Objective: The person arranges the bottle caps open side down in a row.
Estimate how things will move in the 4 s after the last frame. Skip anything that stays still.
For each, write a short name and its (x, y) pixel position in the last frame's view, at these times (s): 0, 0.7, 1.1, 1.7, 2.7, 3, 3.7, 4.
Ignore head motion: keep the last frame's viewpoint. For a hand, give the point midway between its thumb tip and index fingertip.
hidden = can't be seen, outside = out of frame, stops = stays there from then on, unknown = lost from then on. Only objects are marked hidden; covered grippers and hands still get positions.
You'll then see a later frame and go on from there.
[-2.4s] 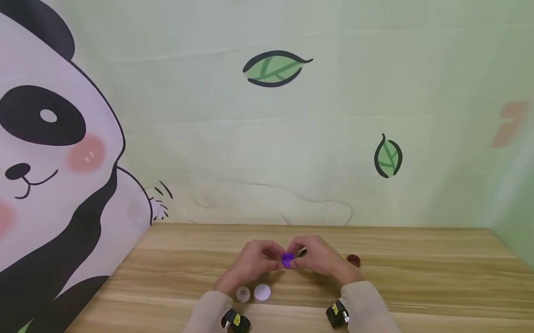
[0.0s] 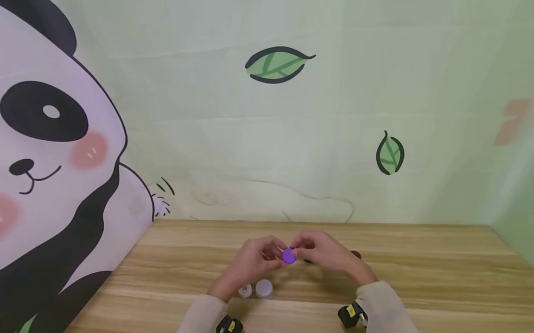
purple bottle cap: (289, 256) (290, 268) (288, 276) (286, 287) stops
left hand: (282, 250) (283, 262) (282, 271) (278, 278) (277, 278) (284, 255) (298, 242) (300, 245)
right hand: (286, 245) (288, 262) (287, 271) (284, 277) (285, 278) (295, 250) (306, 245) (307, 248)

